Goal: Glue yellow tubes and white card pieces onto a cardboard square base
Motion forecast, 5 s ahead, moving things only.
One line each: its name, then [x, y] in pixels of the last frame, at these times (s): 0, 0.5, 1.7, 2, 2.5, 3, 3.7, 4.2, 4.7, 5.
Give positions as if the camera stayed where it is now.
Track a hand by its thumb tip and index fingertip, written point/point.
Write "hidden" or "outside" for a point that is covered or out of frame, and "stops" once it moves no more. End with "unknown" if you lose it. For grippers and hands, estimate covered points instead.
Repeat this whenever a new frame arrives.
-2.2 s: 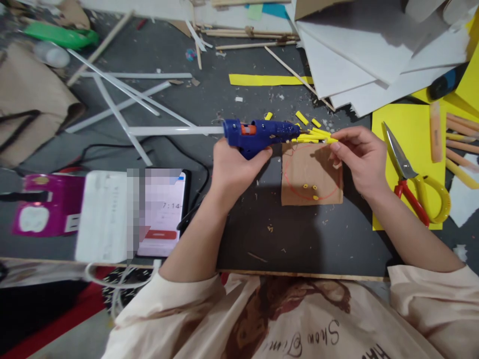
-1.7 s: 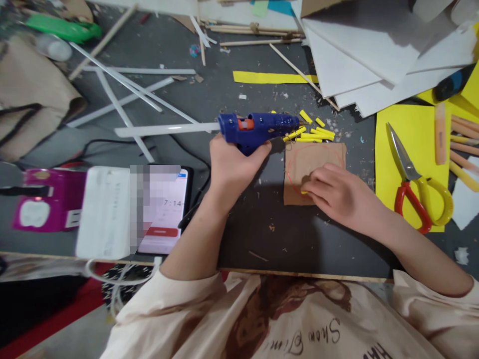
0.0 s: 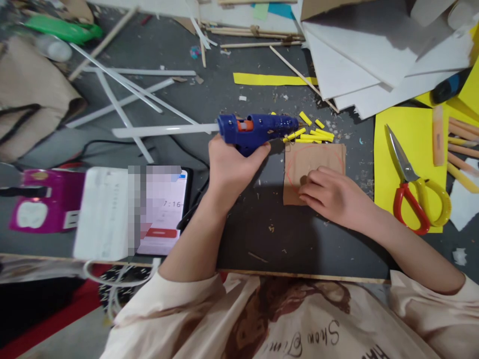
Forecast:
blue hot glue gun: [251, 131] [250, 130] [252, 130] [252, 131] [247, 126] [211, 105] [247, 127] [253, 131] [257, 136] [258, 137]
short yellow paper tube: [320, 124] [320, 124] [320, 124] [320, 124] [320, 124] [319, 122] [318, 152] [320, 150] [323, 147] [323, 148]
left hand: [266, 143]/[255, 141] [266, 143]/[254, 140] [266, 144]/[253, 142] [267, 144]/[253, 143] [267, 141]/[255, 144] [248, 120]/[234, 125] [271, 143]/[263, 145] [273, 150]/[263, 150] [274, 154]/[266, 153] [275, 155]/[265, 154]
right hand: [299, 195]/[302, 201] [306, 181]/[307, 187] [308, 180]/[308, 188] [302, 194]/[300, 198] [303, 192]/[298, 187] [317, 123]/[323, 124] [317, 155]/[325, 158] [315, 154]/[322, 154] stops

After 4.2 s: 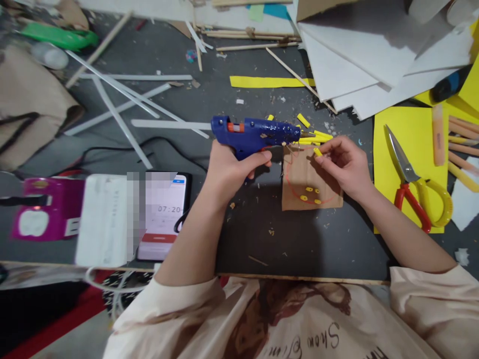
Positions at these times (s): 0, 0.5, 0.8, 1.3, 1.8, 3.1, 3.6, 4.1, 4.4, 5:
blue hot glue gun: [250, 135] [255, 140] [256, 140] [255, 140] [254, 137] [237, 125] [237, 125] [238, 125] [238, 125] [203, 109]
short yellow paper tube: [318, 153] [321, 149] [321, 150] [322, 149] [323, 146] [301, 181] hidden hidden hidden [302, 183]
left hand: [271, 153]/[261, 153] [272, 157]/[264, 156] [274, 158]/[264, 157] [272, 157]/[258, 157] [271, 154]/[261, 154] [261, 141]/[252, 141] [262, 142]/[252, 143] [263, 142]/[255, 145] [263, 142]/[255, 145] [239, 127]/[229, 126]
right hand: [314, 156]/[321, 155] [317, 152]/[323, 152] [316, 153]/[323, 153] [316, 152]/[323, 152] [319, 152]/[324, 151] [307, 181]/[299, 187] [306, 182]/[299, 189] [304, 183]/[300, 190] [304, 182]/[301, 189] [310, 129]/[301, 133]

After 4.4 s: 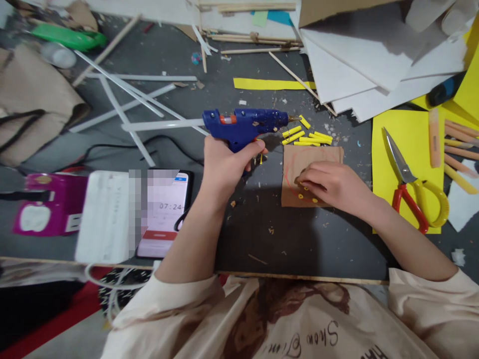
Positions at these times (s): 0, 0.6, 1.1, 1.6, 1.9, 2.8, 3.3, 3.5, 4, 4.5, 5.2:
blue hot glue gun: [241, 126] [208, 110] [200, 109] [229, 118] [248, 133] [256, 140] [257, 141] [258, 140] [243, 129] [234, 123] [233, 122]
short yellow paper tube: [271, 121] [271, 121] [266, 118] [323, 112] [329, 138] [324, 145] [324, 144] [325, 143] [323, 144] [292, 180] hidden
left hand: [265, 142]/[257, 145] [241, 127]/[232, 126] [239, 125]/[226, 124] [262, 134]/[247, 134] [274, 148]/[263, 148] [275, 156]/[264, 158] [276, 156]/[262, 159] [275, 156]/[263, 157] [266, 144]/[258, 147] [259, 137]/[249, 138] [259, 136]/[246, 138]
right hand: [304, 182]/[301, 189] [310, 131]/[301, 135] [271, 117]/[265, 118] [317, 112]/[314, 115] [325, 138]/[327, 139] [321, 146]/[323, 146] [322, 147]/[323, 146] [323, 147]/[324, 146] [323, 147]/[323, 146] [297, 177]/[294, 185] [293, 184]/[294, 190]

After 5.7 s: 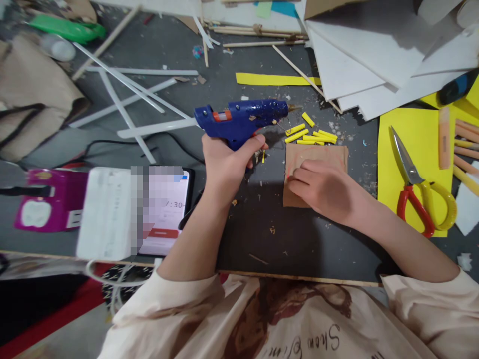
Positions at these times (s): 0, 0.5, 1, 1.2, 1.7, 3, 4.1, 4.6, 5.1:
blue hot glue gun: [237, 120] [236, 120] [238, 121] [239, 121] [236, 119] [230, 116] [215, 110] [185, 101] [195, 102]
longer yellow paper tube: hidden hidden hidden hidden hidden hidden [257, 140] [257, 140] [296, 86]
left hand: [263, 136]/[252, 138] [263, 136]/[252, 138] [262, 136]/[253, 138] [263, 137]/[254, 138] [262, 135]/[255, 138] [258, 133]/[250, 134] [248, 126]/[239, 125] [227, 118]/[215, 118] [232, 121]/[221, 121]
right hand: [297, 184]/[296, 194] [307, 166]/[297, 174] [292, 185]/[293, 190] [292, 188]/[291, 194] [291, 184]/[293, 191] [294, 187]/[294, 190] [333, 149]/[329, 155] [278, 132]/[280, 135] [295, 97]/[299, 97]

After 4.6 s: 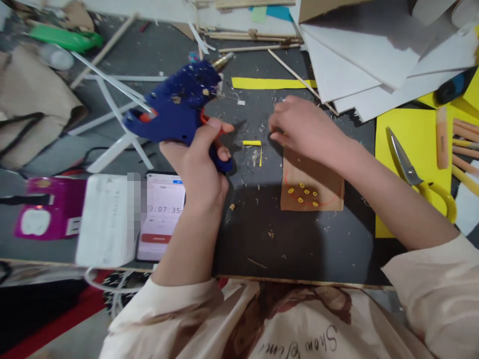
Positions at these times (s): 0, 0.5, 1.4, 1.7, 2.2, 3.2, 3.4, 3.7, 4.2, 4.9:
blue hot glue gun: [178, 107] [189, 107] [254, 140] [256, 142] [257, 142] [256, 142] [252, 137] [221, 119] stops
longer yellow paper tube: [252, 144] [289, 90] [328, 144] [326, 147] [326, 147] [325, 145] [328, 144] [309, 165] [299, 174] [297, 175]
left hand: [222, 122]/[210, 123] [226, 126]/[216, 126] [275, 156]/[267, 157] [276, 159]/[266, 162] [274, 159]/[266, 160] [275, 158]/[268, 156] [271, 152]/[264, 154] [254, 133]/[246, 135] stops
right hand: [275, 134]/[277, 137] [290, 100]/[293, 99] [332, 148]/[326, 146] [328, 150]/[323, 149] [328, 150]/[322, 150] [328, 149]/[324, 148] [332, 147]/[327, 144] [314, 162]/[309, 165] [304, 171]/[303, 177] [296, 175]/[295, 181]

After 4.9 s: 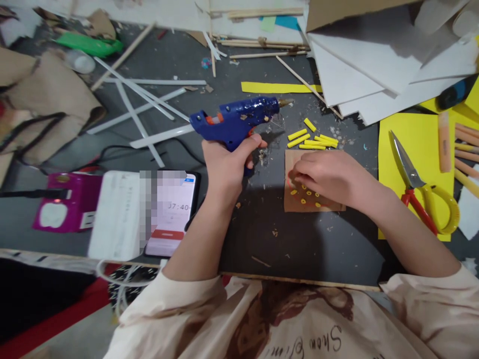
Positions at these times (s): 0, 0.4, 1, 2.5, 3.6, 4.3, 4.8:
blue hot glue gun: [234, 121] [234, 121] [234, 122] [247, 136] [257, 142] stops
yellow paper tube: [310, 125] [310, 125] [310, 125] [324, 138] stops
left hand: [260, 135]/[252, 138] [260, 135]/[252, 138] [260, 135]/[252, 141] [271, 148]/[266, 151] [276, 155]/[264, 159] stops
right hand: [300, 176]/[299, 182] [301, 167]/[303, 177] [316, 117]/[324, 133] [326, 144]/[321, 142] [324, 147]/[318, 145] stops

